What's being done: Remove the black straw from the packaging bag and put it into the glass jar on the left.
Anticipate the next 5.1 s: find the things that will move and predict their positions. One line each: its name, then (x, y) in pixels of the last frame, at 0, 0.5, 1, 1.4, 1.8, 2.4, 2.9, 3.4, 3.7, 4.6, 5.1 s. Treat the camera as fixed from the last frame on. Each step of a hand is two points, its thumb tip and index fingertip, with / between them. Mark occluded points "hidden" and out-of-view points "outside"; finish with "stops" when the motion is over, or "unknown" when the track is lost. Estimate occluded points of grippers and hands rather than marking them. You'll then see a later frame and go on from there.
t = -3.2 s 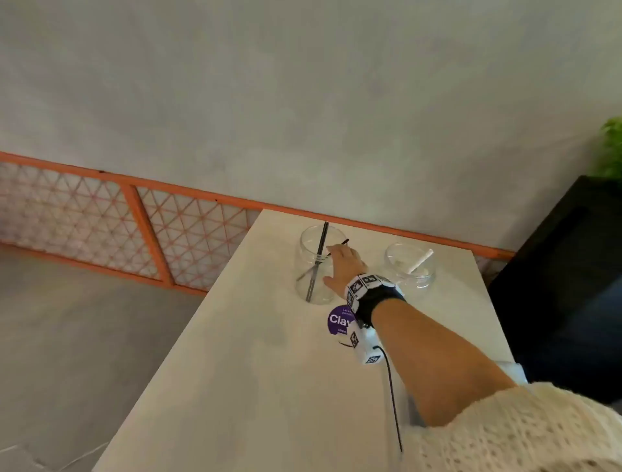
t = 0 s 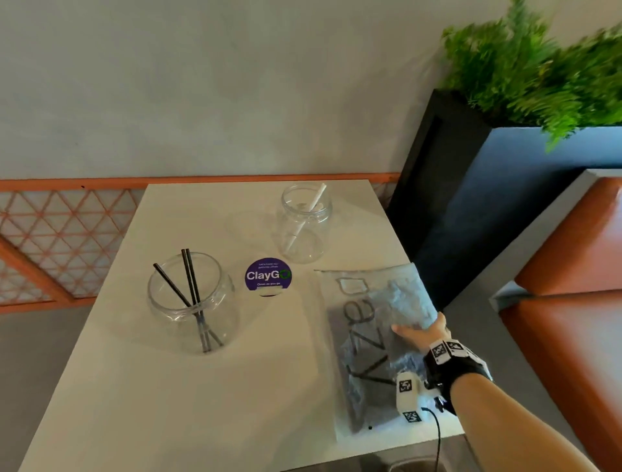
frosted Dazy zip bag of black straws: hidden hidden (324, 357) (247, 345) (189, 337) (167, 371) (171, 370) (159, 369) (160, 373) (148, 366) (155, 363)

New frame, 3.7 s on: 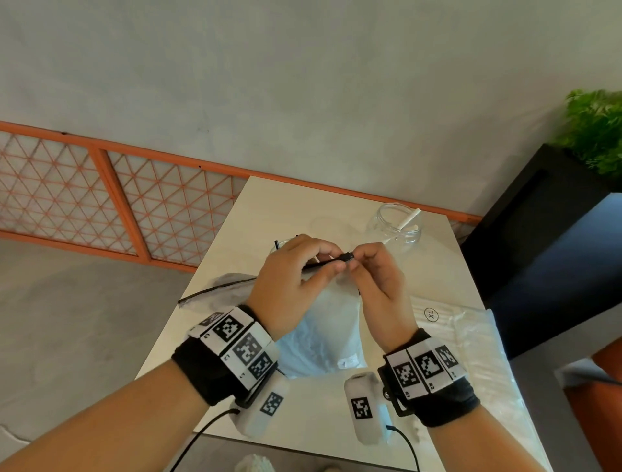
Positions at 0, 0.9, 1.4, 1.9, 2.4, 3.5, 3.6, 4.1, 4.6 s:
frosted Dazy zip bag of black straws: (319, 321) (301, 314) (311, 313) (330, 319) (327, 329) (326, 334) (327, 335) (310, 333) (313, 341)
left hand: (343, 265)/(343, 257) (209, 277)/(213, 275) (260, 288)/(255, 257) (289, 298)/(282, 268) (306, 339)/(298, 265) (316, 336)/(314, 281) (319, 338)/(317, 284) (314, 308)/(306, 263) (320, 371)/(307, 283)
right hand: (351, 263)/(350, 263) (389, 252)/(390, 250) (372, 237)/(368, 234) (399, 256)/(396, 259) (336, 298)/(351, 319) (337, 371)/(351, 309) (337, 368)/(347, 303) (321, 342)/(327, 309) (310, 328)/(317, 312)

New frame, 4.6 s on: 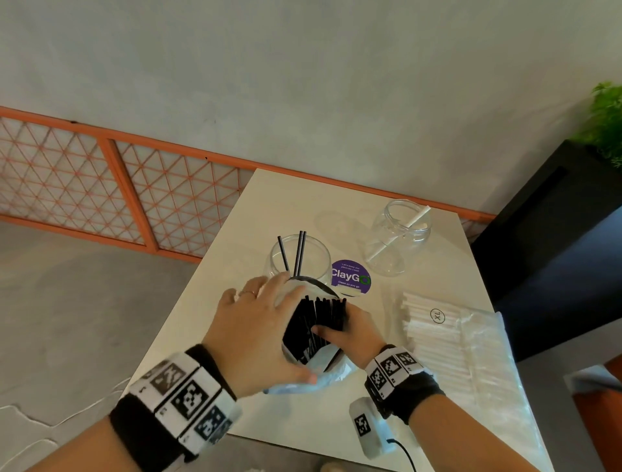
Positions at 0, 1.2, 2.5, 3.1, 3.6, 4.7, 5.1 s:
left hand: (319, 375)/(308, 283) (298, 330)/(297, 284) (304, 326)/(312, 281) (297, 327)/(306, 286) (280, 355)/(292, 327) (296, 353)/(291, 333) (284, 312)/(270, 282)
right hand: (311, 328)/(319, 311) (310, 335)/(328, 281) (319, 331)/(316, 325) (329, 338)/(315, 334) (308, 348)/(315, 317) (305, 332)/(297, 318) (295, 344)/(295, 329)

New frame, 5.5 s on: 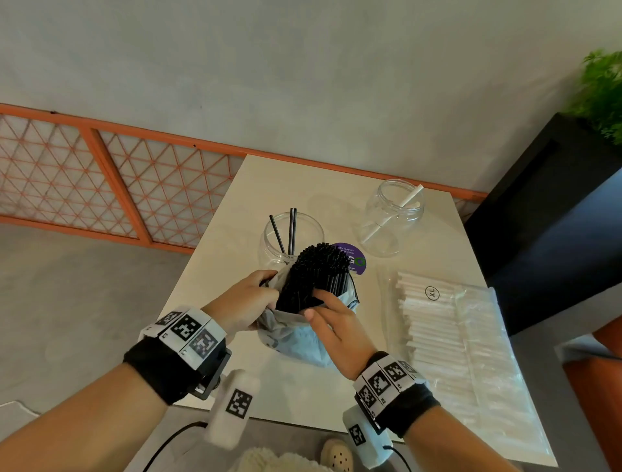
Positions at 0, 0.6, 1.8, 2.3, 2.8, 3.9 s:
left hand: (274, 306)/(285, 277) (277, 298)/(284, 265) (285, 303)/(276, 263) (291, 294)/(298, 289) (286, 288)/(278, 289) (289, 296)/(289, 279)
right hand: (306, 312)/(296, 320) (304, 294)/(313, 284) (287, 322)/(284, 301) (287, 326)/(283, 294) (290, 322)/(288, 296) (292, 331)/(298, 301)

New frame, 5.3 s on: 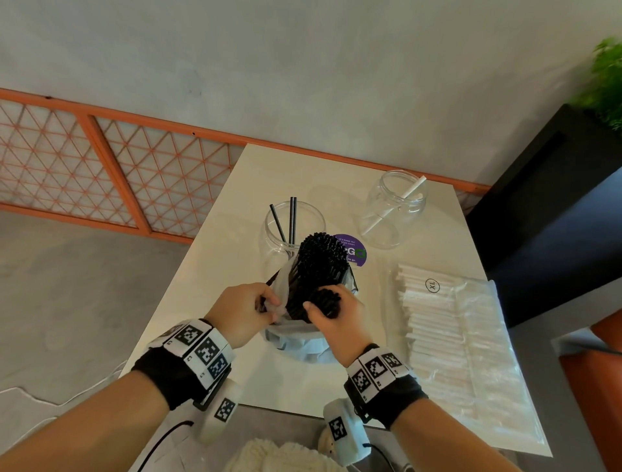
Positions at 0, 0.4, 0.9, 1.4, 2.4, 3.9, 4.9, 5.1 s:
frosted Dazy zip bag of black straws: (305, 313) (308, 318) (309, 322) (306, 320) (310, 319) (325, 323) stops
left hand: (277, 314)/(280, 305) (273, 330)/(266, 310) (310, 340)/(281, 257) (296, 319)/(279, 282) (288, 342)/(293, 322) (299, 347)/(302, 313) (299, 335)/(289, 279) (298, 308)/(299, 285)
right hand: (305, 303)/(314, 292) (312, 323)/(339, 277) (307, 330)/(330, 275) (322, 318)/(342, 288) (317, 330)/(300, 321) (323, 347)/(310, 327) (325, 341)/(328, 337) (323, 347)/(321, 339)

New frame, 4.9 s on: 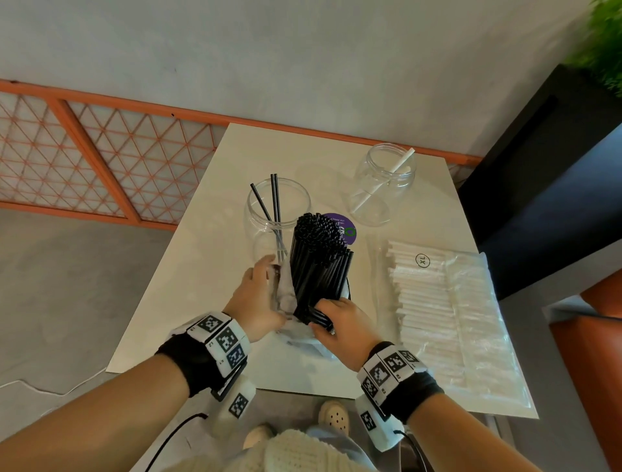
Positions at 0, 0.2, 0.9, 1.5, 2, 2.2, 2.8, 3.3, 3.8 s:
frosted Dazy zip bag of black straws: (312, 304) (312, 304) (310, 310) (303, 295) (300, 300) (299, 303) (245, 301) (246, 301) (251, 299)
handful of black straws: hidden hidden hidden hidden hidden hidden hidden (275, 270) (292, 247)
left hand: (285, 316)/(273, 260) (282, 289)/(284, 266) (250, 290)/(262, 281) (240, 284)/(265, 263) (284, 319)/(278, 249) (292, 323)/(282, 250) (232, 298)/(218, 250) (220, 293)/(211, 250) (217, 287)/(213, 258)
right hand: (312, 320)/(315, 316) (310, 326)/(308, 319) (344, 287)/(357, 282) (338, 278)/(331, 257) (295, 300)/(314, 255) (288, 307)/(311, 258) (235, 303)/(260, 247) (248, 277)/(272, 269) (279, 205)/(291, 218)

